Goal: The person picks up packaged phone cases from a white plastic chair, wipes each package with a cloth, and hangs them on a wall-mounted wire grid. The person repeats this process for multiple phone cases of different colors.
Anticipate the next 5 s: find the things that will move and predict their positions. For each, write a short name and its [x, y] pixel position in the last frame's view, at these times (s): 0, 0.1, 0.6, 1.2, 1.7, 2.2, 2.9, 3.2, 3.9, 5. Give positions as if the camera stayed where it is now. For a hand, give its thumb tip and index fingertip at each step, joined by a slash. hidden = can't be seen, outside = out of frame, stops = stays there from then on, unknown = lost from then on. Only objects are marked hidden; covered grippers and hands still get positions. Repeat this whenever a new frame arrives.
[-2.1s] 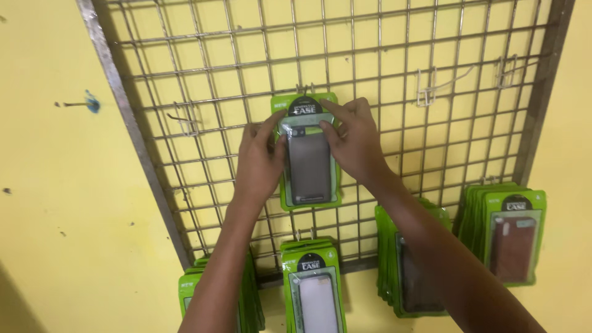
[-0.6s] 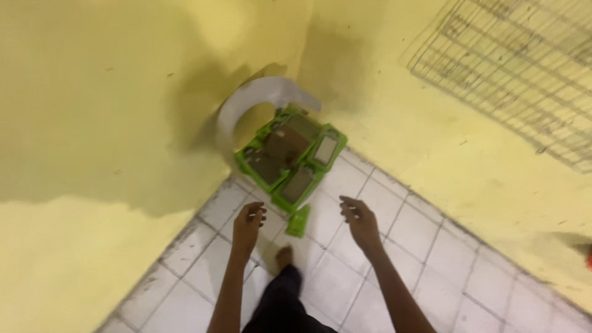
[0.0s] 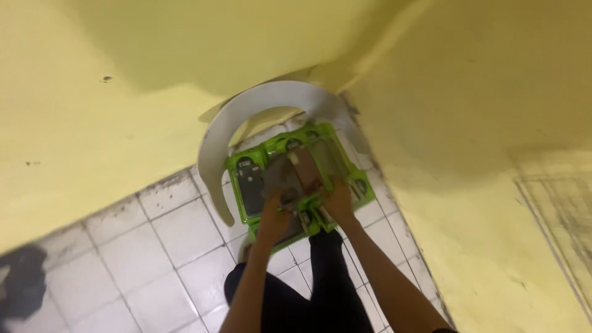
maroon phone case in green package: [303, 166] [303, 166] [315, 169] [264, 249] [256, 265] [213, 298] outside outside outside outside
gray-brown wiping cloth: [279, 178] [275, 182] [280, 183] [276, 180] [295, 178] [180, 302] outside outside outside outside
left hand: [288, 206]/[281, 185] [288, 207]/[281, 188] [295, 200]/[282, 185] [249, 266]/[238, 258] [239, 302]/[230, 281] outside outside outside outside outside
right hand: [321, 185]/[329, 172] [313, 181]/[324, 169] [325, 173]/[327, 172] [272, 191]/[283, 175] [292, 192]/[292, 183] outside outside outside outside outside

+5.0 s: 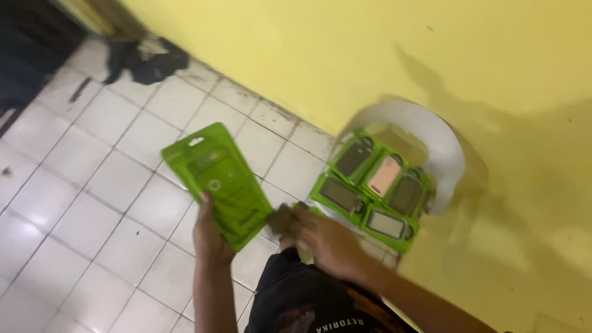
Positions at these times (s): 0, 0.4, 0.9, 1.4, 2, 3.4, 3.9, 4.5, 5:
maroon phone case in green package: [218, 187] [329, 195] [325, 206] [277, 184] [158, 225] outside hidden hidden hidden
gray-brown wiping cloth: [288, 220] [369, 185] [368, 181] [376, 171] stops
left hand: [202, 195]/[223, 181] [319, 190]/[324, 193] [315, 202]/[318, 201] [295, 223]/[275, 187] [134, 240]/[138, 238] outside unknown
right hand: [305, 242]/[291, 230] [378, 183]/[377, 183] [375, 187]/[386, 182] [281, 206]/[279, 197] [155, 209]/[151, 211] unknown

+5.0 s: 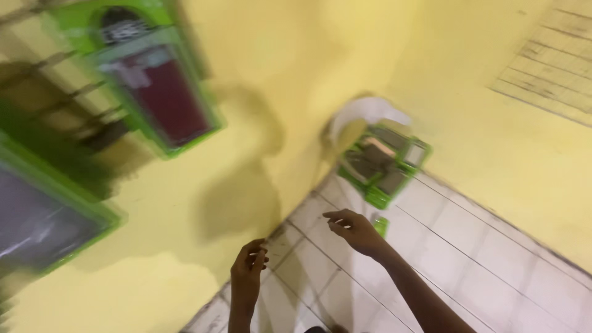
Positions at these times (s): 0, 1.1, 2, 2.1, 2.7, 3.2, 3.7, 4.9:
black phone case in green package: [353, 164] [353, 164] [349, 155] [350, 155] [419, 146] [409, 121] [385, 156] [434, 148]
gray-brown wiping cloth: [368, 158] [377, 153] [408, 148] [408, 149] [418, 86] [441, 122] [458, 97] [440, 95]
left hand: [262, 253]/[263, 240] [383, 174]/[369, 168] [366, 163]/[344, 162] [367, 165]/[344, 162] [399, 146]/[394, 140] [399, 123]/[380, 111] [388, 159]/[368, 155] [414, 148]/[407, 133]
right hand: [330, 223]/[324, 213] [390, 159]/[391, 152] [417, 148]/[412, 154] [418, 149]/[412, 155] [426, 116]/[409, 103] [435, 141]/[425, 131] [454, 97]/[436, 94] [418, 127]/[401, 111]

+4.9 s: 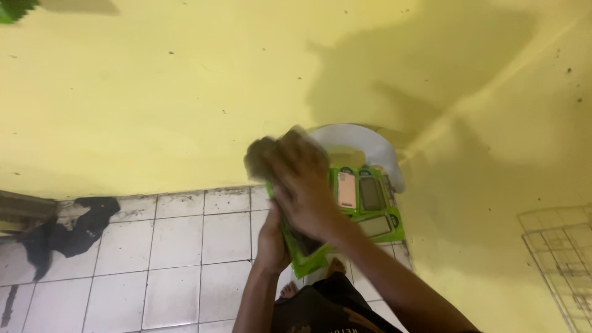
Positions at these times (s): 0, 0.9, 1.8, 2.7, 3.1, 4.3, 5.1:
black phone case in green package: [298, 222] [305, 200] [319, 226] [151, 307] outside outside hidden
gray-brown wiping cloth: [280, 159] [361, 210] [334, 193] [334, 211] stops
left hand: [268, 201]/[296, 187] [290, 190]/[298, 189] [305, 221]/[309, 221] [131, 312]/[140, 298] outside unknown
right hand: [275, 182]/[269, 150] [363, 213]/[364, 210] [346, 207]/[349, 198] [156, 289]/[151, 283] outside unknown

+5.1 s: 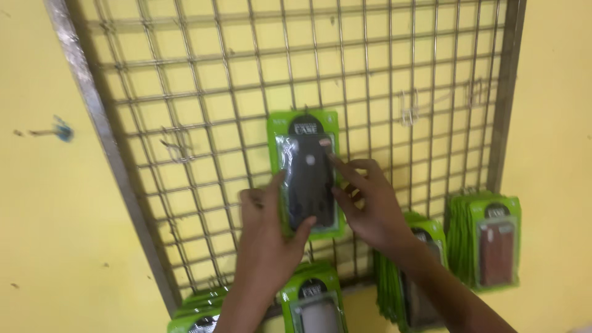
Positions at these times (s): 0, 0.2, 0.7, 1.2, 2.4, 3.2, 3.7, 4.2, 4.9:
black phone case in green package: [307, 176] [282, 171] hidden hidden hidden hidden hidden hidden hidden
left hand: [310, 223]/[278, 170] [329, 303]/[299, 255] outside outside outside outside outside outside outside
right hand: [336, 189]/[331, 152] [386, 264]/[382, 223] outside outside outside outside outside outside outside

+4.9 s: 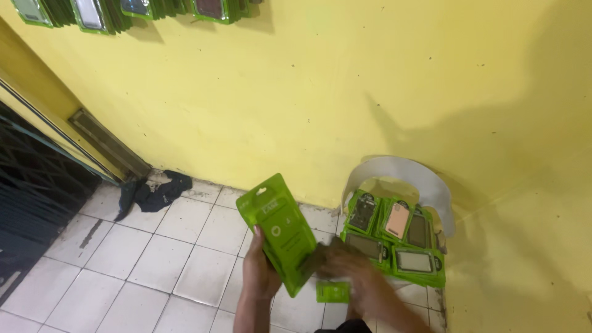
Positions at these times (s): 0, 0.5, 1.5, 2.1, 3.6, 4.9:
blue cartoon phone case in green package: [280, 234] [288, 237] [303, 260] [336, 264] [176, 218] outside
gray-brown wiping cloth: [326, 259] [290, 218] [319, 241] [380, 243] hidden hidden
left hand: [254, 227]/[279, 217] [266, 225]/[287, 208] [290, 250]/[307, 235] [323, 247]/[338, 255] [162, 243]/[154, 233] outside
right hand: [348, 280]/[332, 257] [281, 258]/[277, 224] [314, 274]/[304, 250] [389, 247]/[389, 248] [183, 201]/[181, 198] outside

